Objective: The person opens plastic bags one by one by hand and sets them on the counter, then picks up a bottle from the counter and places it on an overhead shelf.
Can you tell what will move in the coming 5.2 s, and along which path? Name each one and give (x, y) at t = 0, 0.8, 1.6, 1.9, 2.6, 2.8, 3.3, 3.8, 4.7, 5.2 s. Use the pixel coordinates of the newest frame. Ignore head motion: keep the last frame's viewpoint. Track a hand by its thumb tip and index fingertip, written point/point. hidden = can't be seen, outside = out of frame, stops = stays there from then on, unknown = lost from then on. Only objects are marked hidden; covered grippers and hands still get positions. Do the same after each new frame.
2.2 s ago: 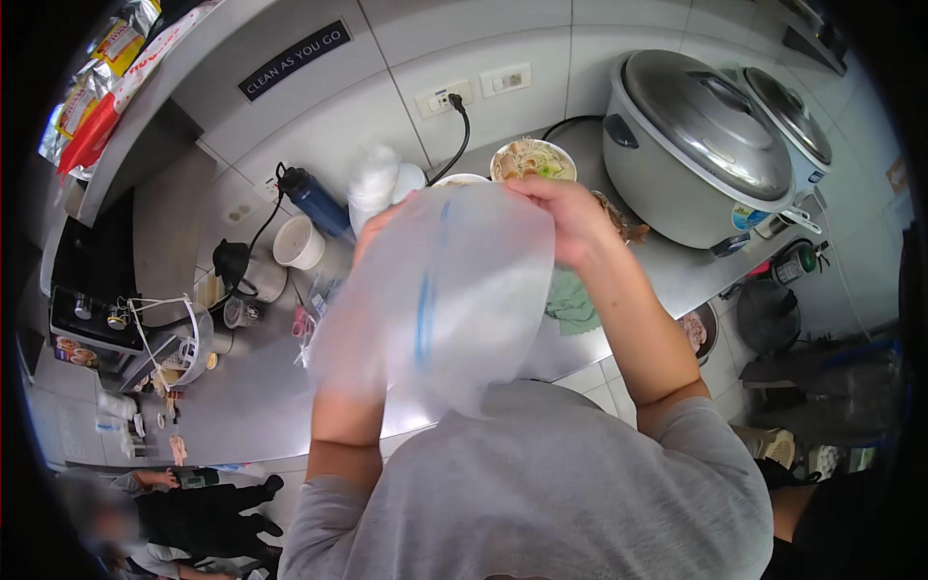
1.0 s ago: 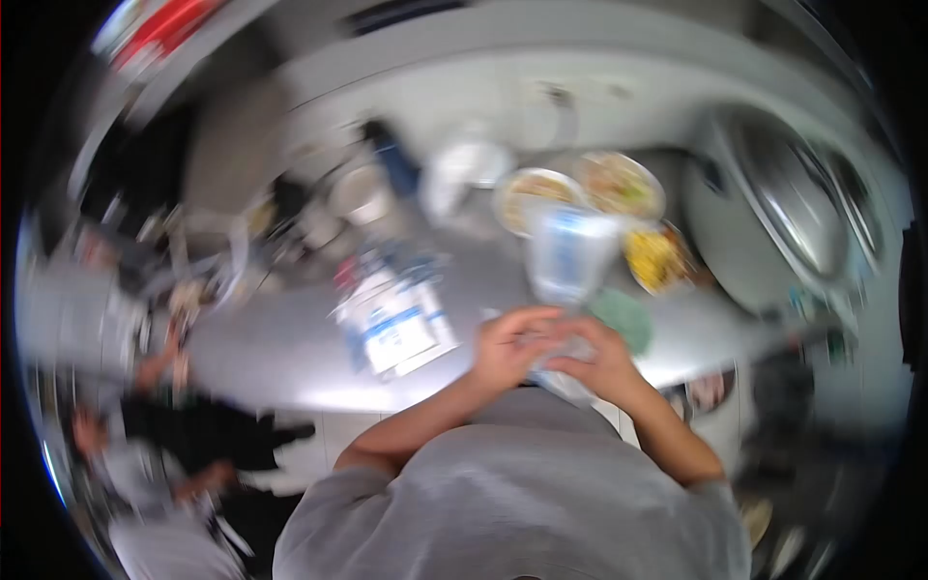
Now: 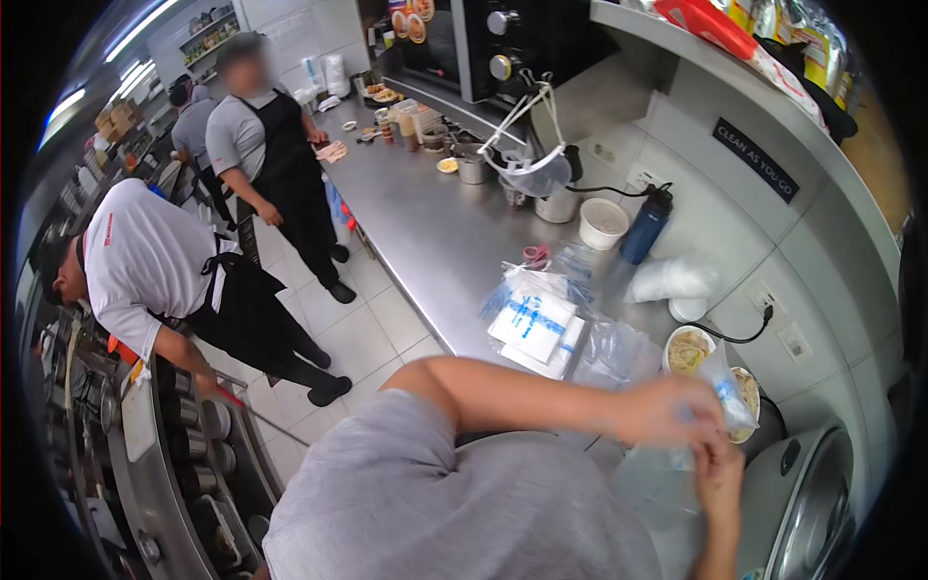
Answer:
clear plastic bag with blue print: (660, 486) (661, 462) (481, 364) (425, 329) (473, 441) (477, 439) (507, 389) (586, 459) (599, 453) (604, 449)
left hand: (707, 438)/(714, 430) outside (547, 576)/(555, 562) (486, 570)/(498, 561) (399, 336)/(411, 335) (389, 356)/(398, 353) (495, 376)/(506, 369) (578, 438)/(587, 433) (590, 434)/(598, 430) (597, 429)/(604, 427)
right hand: (698, 450)/(700, 446) (694, 442)/(699, 439) (471, 396)/(473, 392) (431, 302)/(435, 303) (504, 442)/(506, 443) (486, 459)/(487, 459) (535, 383)/(549, 351) outside unknown

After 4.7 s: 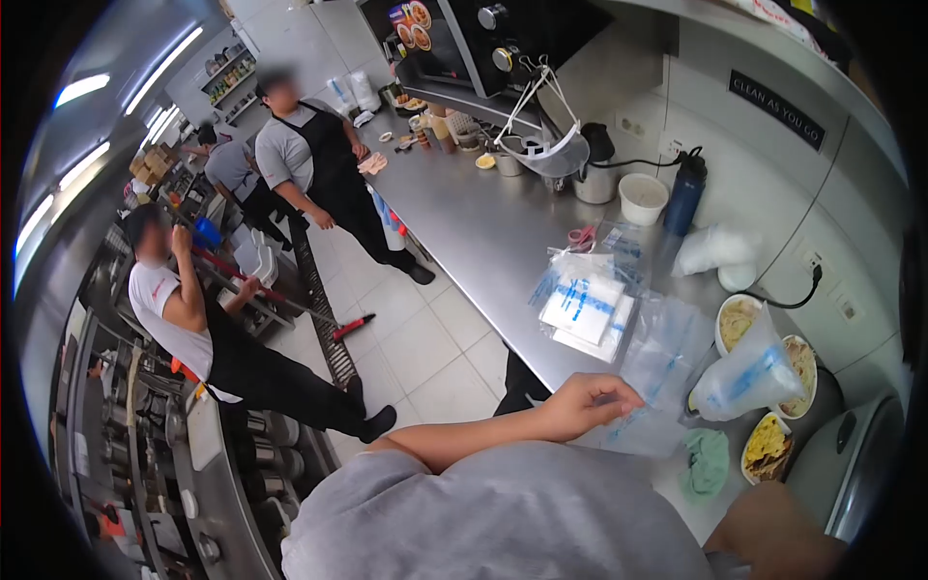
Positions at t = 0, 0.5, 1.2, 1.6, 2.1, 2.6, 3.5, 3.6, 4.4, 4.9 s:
clear plastic bag with blue print: (638, 429) (644, 425) (664, 414) (771, 422) (751, 364) (752, 373) (752, 373) (752, 373) (752, 373) hidden
clear plastic bag with blue print: hidden hidden hidden hidden hidden hidden (684, 381) (682, 392) (674, 406) (761, 406)
left hand: (629, 409)/(638, 406) (637, 404)/(645, 403) (674, 397)/(666, 406) (784, 309)/(792, 328) (737, 329)/(744, 321) (677, 321)/(684, 299) (658, 388)/(679, 371) (671, 397)/(685, 381) (695, 366)/(685, 380) (781, 326)/(783, 333)

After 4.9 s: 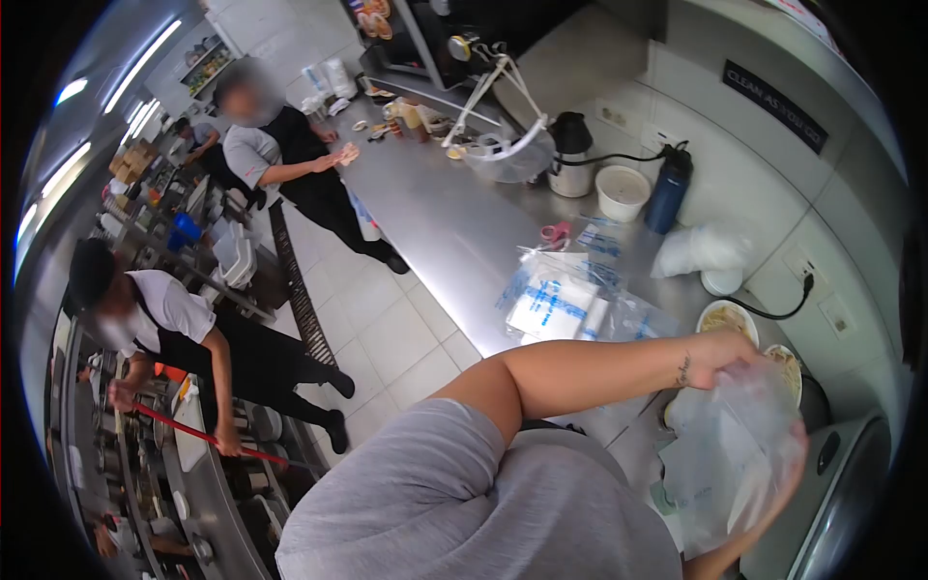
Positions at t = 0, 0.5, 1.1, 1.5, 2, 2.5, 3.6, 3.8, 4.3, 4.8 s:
clear plastic bag with blue print: (729, 452) (754, 401) (747, 387) (747, 387) (747, 387) (747, 387) hidden hidden hidden hidden
clear plastic bag with blue print: hidden hidden (689, 444) (669, 441) (702, 440) (748, 450) (746, 395) (744, 397) (743, 394) (741, 387)
left hand: (765, 357)/(766, 365) (721, 369)/(719, 351) (667, 447)/(690, 413) (672, 432)/(677, 425) (718, 384)/(709, 382) (766, 346)/(769, 356) (729, 416)/(735, 357) (728, 415)/(738, 361) (718, 405)/(735, 364) (603, 427)/(625, 397)
right hand: (798, 454)/(793, 421) (769, 433)/(780, 412) (679, 460)/(714, 443) (689, 440)/(697, 439) (722, 479)/(719, 473) (799, 430)/(798, 419) (731, 424)/(736, 408) (729, 426)/(732, 413) (704, 418)/(727, 410) (643, 446)/(648, 439)

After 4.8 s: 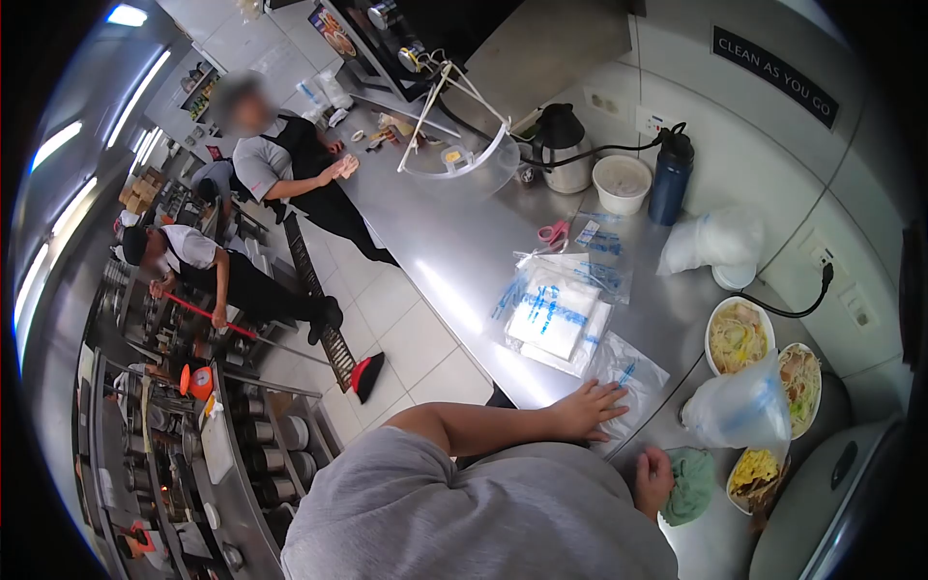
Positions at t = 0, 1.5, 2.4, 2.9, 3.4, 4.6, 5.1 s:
clear plastic bag with blue print: (626, 380) (671, 488) (748, 492) (747, 396) (751, 404) (783, 422) hidden
clear plastic bag with blue print: hidden hidden hidden hidden hidden (735, 509) (772, 412)
left hand: (604, 439)/(627, 408) (678, 452)/(700, 422) (801, 371)/(806, 400) (736, 360)/(734, 351) (715, 418)/(722, 373) (738, 438)/(722, 461) (758, 349)/(770, 307)
right hand: (647, 458)/(653, 451) (722, 463)/(725, 465) (818, 510)/(815, 501) (769, 433)/(778, 420) (730, 434)/(757, 424) (806, 500)/(798, 495) (805, 432)/(823, 410)

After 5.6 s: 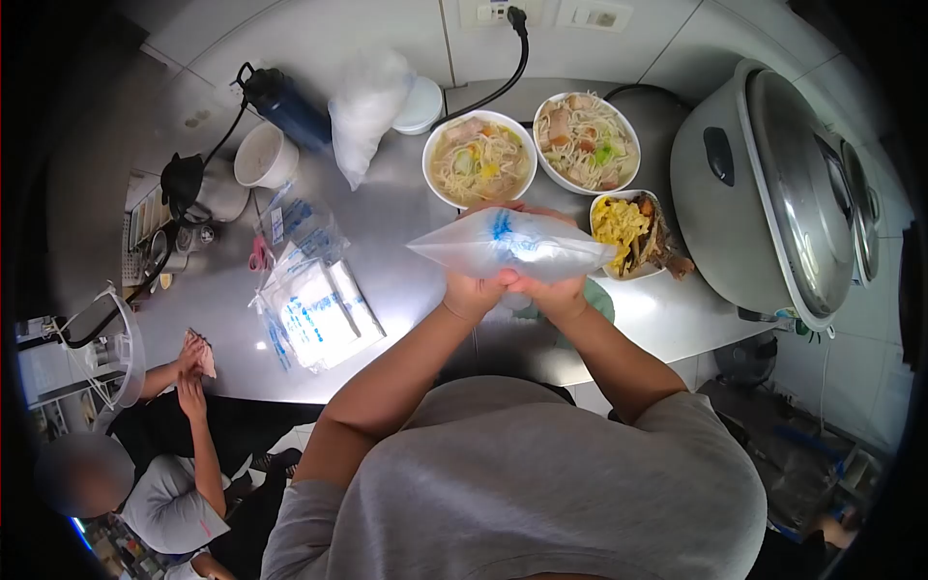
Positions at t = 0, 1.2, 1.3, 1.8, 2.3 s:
left hand: (512, 274)/(505, 210) (271, 304)/(252, 289) (295, 299)/(280, 280) (405, 343)/(390, 322) (380, 416)/(354, 415)
right hand: (504, 293)/(527, 215) (480, 371)/(468, 333) (482, 369)/(470, 333) unknown

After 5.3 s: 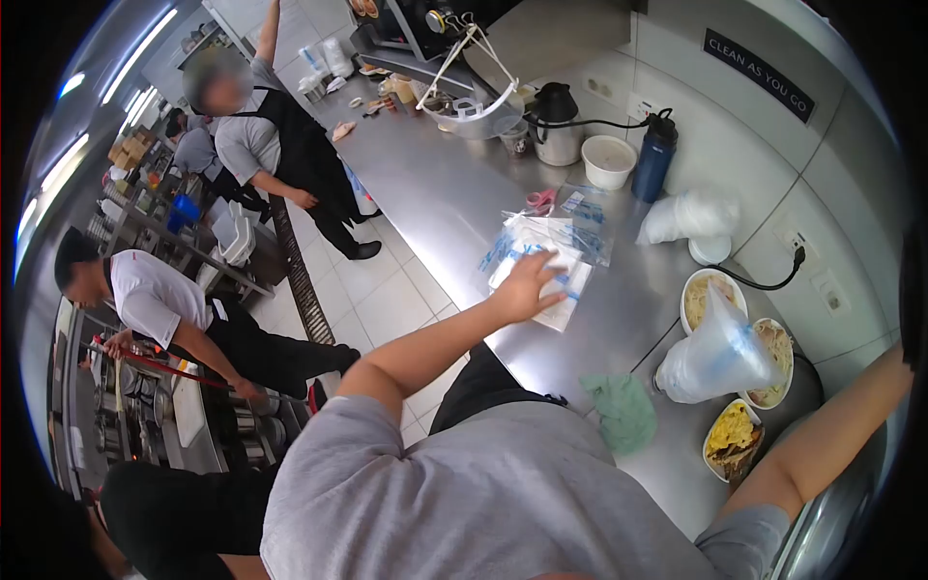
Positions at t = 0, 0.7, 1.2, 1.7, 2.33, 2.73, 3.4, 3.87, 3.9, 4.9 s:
white pack of plastic bags: (548, 278) (550, 276) (566, 298) (587, 325) (587, 325) (587, 325) (587, 325) (587, 325) (587, 325) hidden
white pack of plastic bags: hidden (537, 229) (537, 229) (545, 253) (542, 249) (590, 226) (556, 293) (556, 293) (556, 293) hidden
empty clear plastic wrappers: (583, 220) (583, 220) (583, 220) (585, 208) (568, 200) (606, 187) (573, 220) (591, 391) (598, 387) (345, 291)

